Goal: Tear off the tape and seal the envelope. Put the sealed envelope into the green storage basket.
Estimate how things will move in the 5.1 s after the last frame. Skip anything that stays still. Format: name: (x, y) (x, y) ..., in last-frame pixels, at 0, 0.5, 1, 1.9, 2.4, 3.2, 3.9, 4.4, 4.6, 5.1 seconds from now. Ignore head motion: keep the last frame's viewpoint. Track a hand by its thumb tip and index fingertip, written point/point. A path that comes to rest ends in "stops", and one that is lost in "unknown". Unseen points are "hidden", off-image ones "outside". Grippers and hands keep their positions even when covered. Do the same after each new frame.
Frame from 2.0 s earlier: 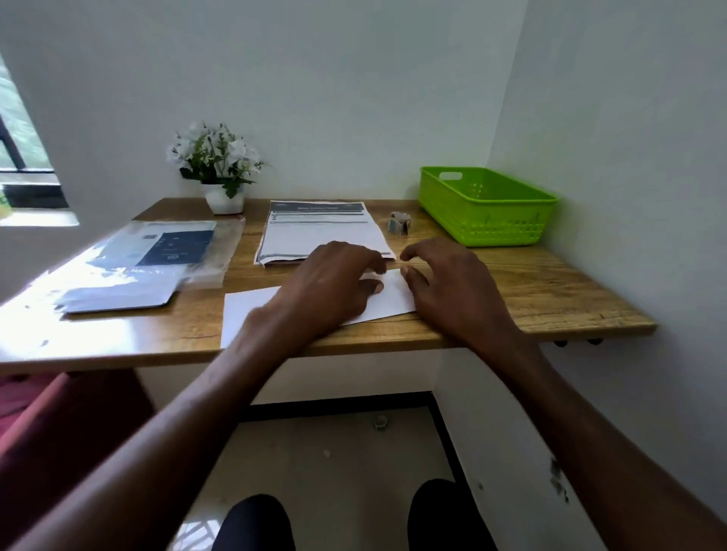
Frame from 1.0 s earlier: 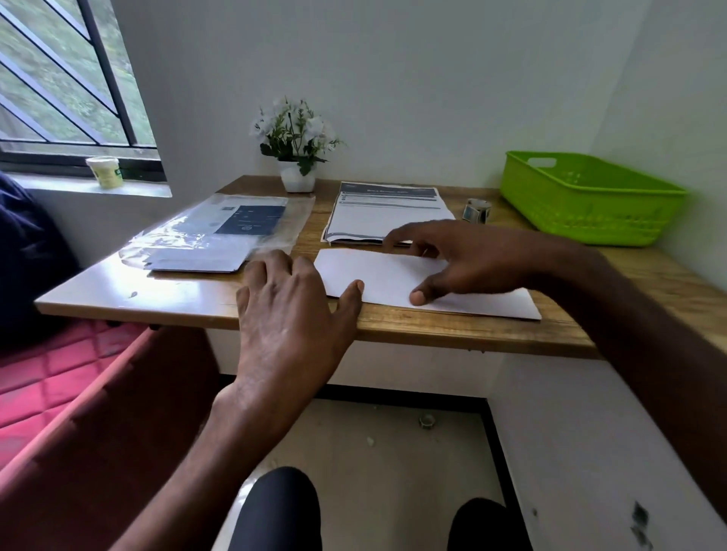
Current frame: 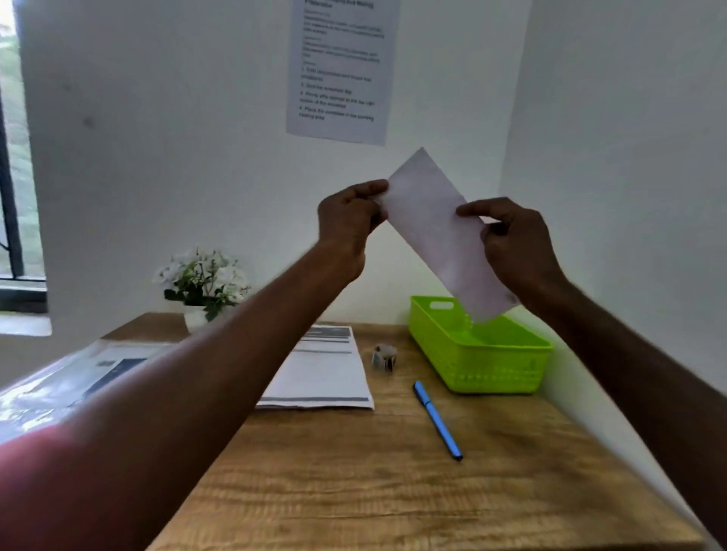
sealed white envelope: (448, 235) (462, 309) (460, 324) (452, 320) stops
printed "Store Kitchen Cloth" sheet: (318, 364) (318, 364) (318, 364) (318, 364) (318, 364) (284, 360) (287, 332) (295, 351) (302, 353) (292, 357)
left hand: (378, 218)/(388, 194) (429, 288)/(425, 277) (447, 317)/(443, 314) (336, 304)/(333, 292) (272, 338)/(253, 346) (271, 321)/(261, 320) (245, 286)/(256, 286) (259, 289)/(261, 291) (259, 294)/(258, 294) (241, 295)/(248, 286)
right hand: (492, 236)/(460, 211) (487, 313)/(470, 297) (482, 335)/(484, 337) (389, 301)/(380, 299) (305, 343)/(312, 346) (295, 362)/(308, 351) (330, 293)/(359, 279) (331, 296)/(335, 300) (339, 296)/(343, 297) (353, 304)/(346, 296)

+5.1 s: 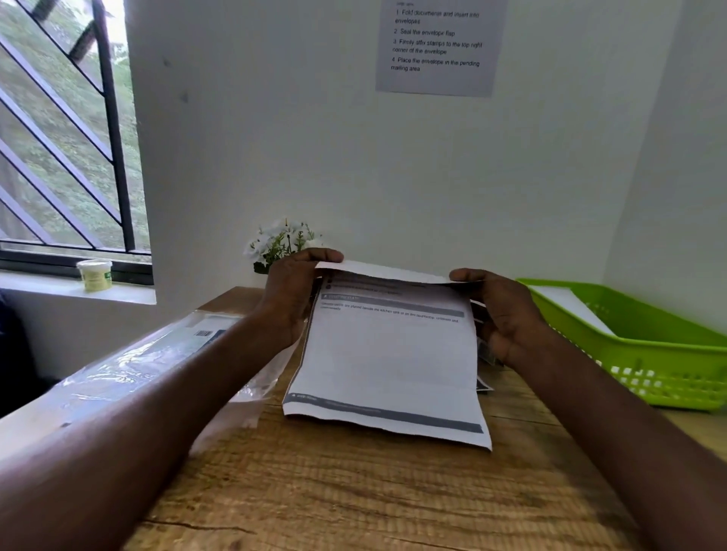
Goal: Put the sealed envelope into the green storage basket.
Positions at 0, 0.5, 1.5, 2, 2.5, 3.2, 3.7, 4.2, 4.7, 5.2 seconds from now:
printed "Store Kitchen Cloth" sheet: (393, 341) (392, 344) (388, 352) (388, 337) (389, 338) (382, 331) (390, 326) (395, 319) (405, 302) (417, 302)
white envelope with yellow flap strip: hidden hidden hidden hidden hidden hidden hidden hidden (378, 292) (409, 273)
left hand: (332, 269)/(341, 259) (349, 272)/(346, 265) (357, 273)/(354, 272) (357, 270)/(354, 268) (369, 264)/(366, 261) (345, 255)/(342, 254) (345, 284)/(346, 265) (319, 261)/(334, 264) (352, 286)/(349, 281) (347, 250)/(327, 286)
right hand: (458, 284)/(450, 274) (445, 288)/(448, 268) (427, 286)/(434, 283) (461, 262)/(456, 255) (414, 274)/(412, 274) (445, 269)/(446, 267) (445, 294)/(445, 274) (466, 279)/(450, 274) (444, 281)/(476, 253) (456, 283)/(470, 262)

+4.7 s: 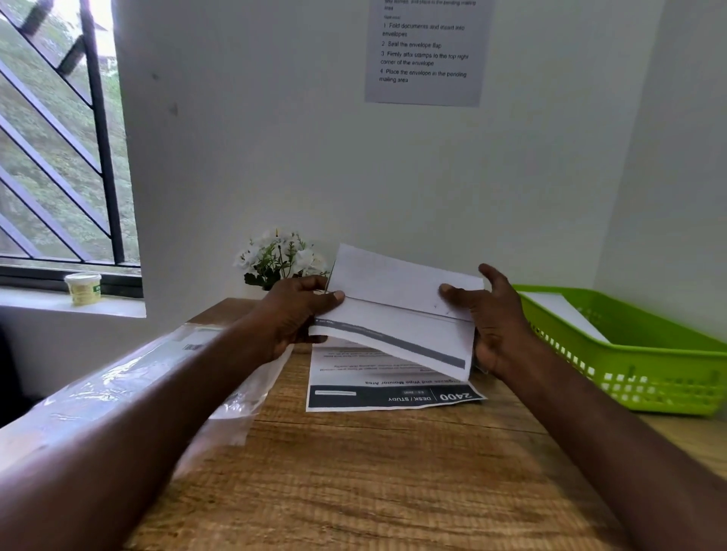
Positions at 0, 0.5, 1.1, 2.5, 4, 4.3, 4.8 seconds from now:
printed "Store Kitchen Cloth" sheet: (399, 310) (410, 310) (386, 339) (387, 300) (387, 311) (370, 290) (372, 265)
white envelope with yellow flap strip: (369, 302) (400, 282) (116, 395) hidden hidden hidden hidden
left hand: (344, 297)/(341, 291) (337, 260)/(318, 297) (344, 278)/(343, 277) (342, 299)/(342, 286) (349, 266)/(354, 259) (315, 244)/(320, 241) (298, 243)/(299, 240)
right hand: (435, 289)/(467, 261) (448, 291)/(461, 270) (423, 275)/(426, 280) (430, 303)/(434, 289) (407, 288)/(401, 286) (434, 280)/(428, 282) (453, 250)/(436, 269)

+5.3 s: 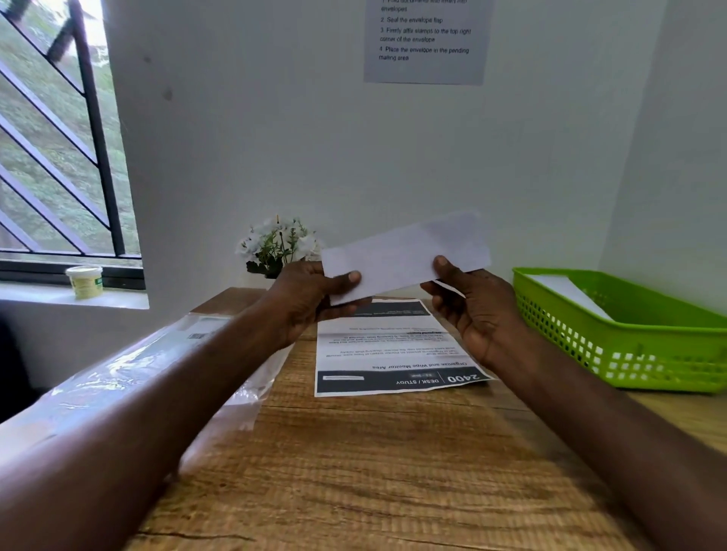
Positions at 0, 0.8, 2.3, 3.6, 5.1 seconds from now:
printed "Store Kitchen Cloth" sheet: (406, 257) (396, 238) (414, 268) (377, 359) (380, 360)
left hand: (358, 280)/(357, 277) (352, 284)/(350, 279) (349, 268)/(351, 277) (360, 338)/(369, 330) (135, 353)/(154, 354)
right hand: (430, 264)/(444, 271) (448, 246)/(435, 255) (480, 261)/(481, 263) (370, 333)/(379, 317) (114, 436)/(137, 423)

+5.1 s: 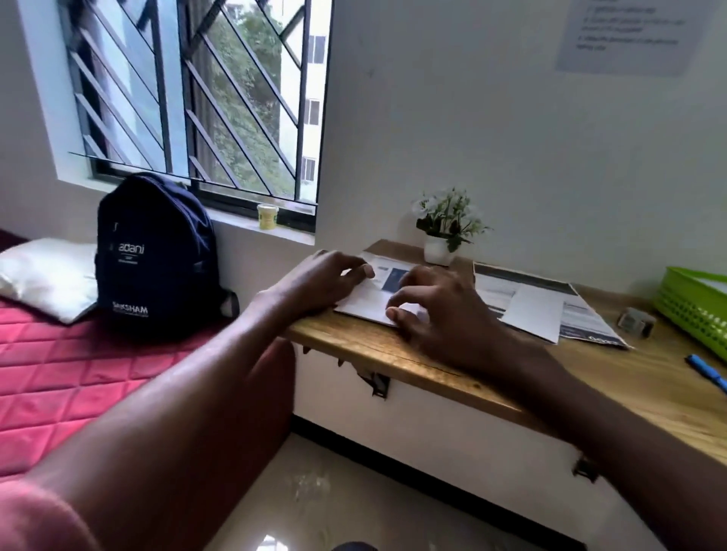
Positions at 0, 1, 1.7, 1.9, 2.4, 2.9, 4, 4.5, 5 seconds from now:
printed "Store Kitchen Cloth" sheet: (534, 312) (534, 312) (534, 312) (534, 312) (544, 309) (556, 314) (567, 284) (589, 249) (601, 238)
white envelope with yellow flap strip: hidden hidden (510, 264) (487, 315) (496, 333) (497, 347) (471, 341) (480, 337) (487, 351)
left hand: (370, 268)/(373, 273) (387, 236)/(385, 259) (547, 213)/(555, 246) (527, 250)/(530, 260) (491, 266)/(489, 264) (491, 271)/(489, 280) (502, 262)/(489, 273) (511, 251)/(498, 266) (540, 258)/(517, 277)
right hand: (388, 310)/(388, 309) (488, 259)/(494, 242) (579, 215)/(585, 207) (558, 283)/(556, 267) (534, 293)/(545, 290) (531, 302)/(553, 297) (554, 285)/(553, 277) (585, 257)/(589, 249) (587, 253)/(597, 247)

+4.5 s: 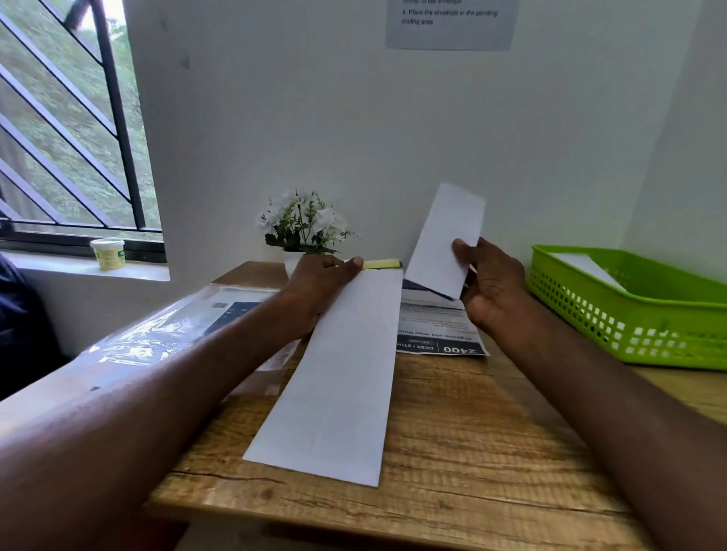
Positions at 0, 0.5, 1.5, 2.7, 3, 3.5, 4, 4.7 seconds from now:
printed "Store Kitchen Cloth" sheet: (446, 241) (453, 227) (439, 215) (424, 245) (426, 242) (418, 250) stops
white envelope with yellow flap strip: (345, 369) (351, 388) (345, 389) (341, 371) (340, 372) (336, 371) (330, 368) (326, 367)
left hand: (366, 257)/(355, 277) (390, 263)/(380, 287) (394, 307)/(395, 278) (390, 289)/(389, 293) (389, 293)/(386, 293) stops
right hand: (446, 251)/(452, 240) (447, 245)/(455, 238) (440, 239)/(450, 227) (433, 248)/(442, 256) (426, 262)/(438, 265) stops

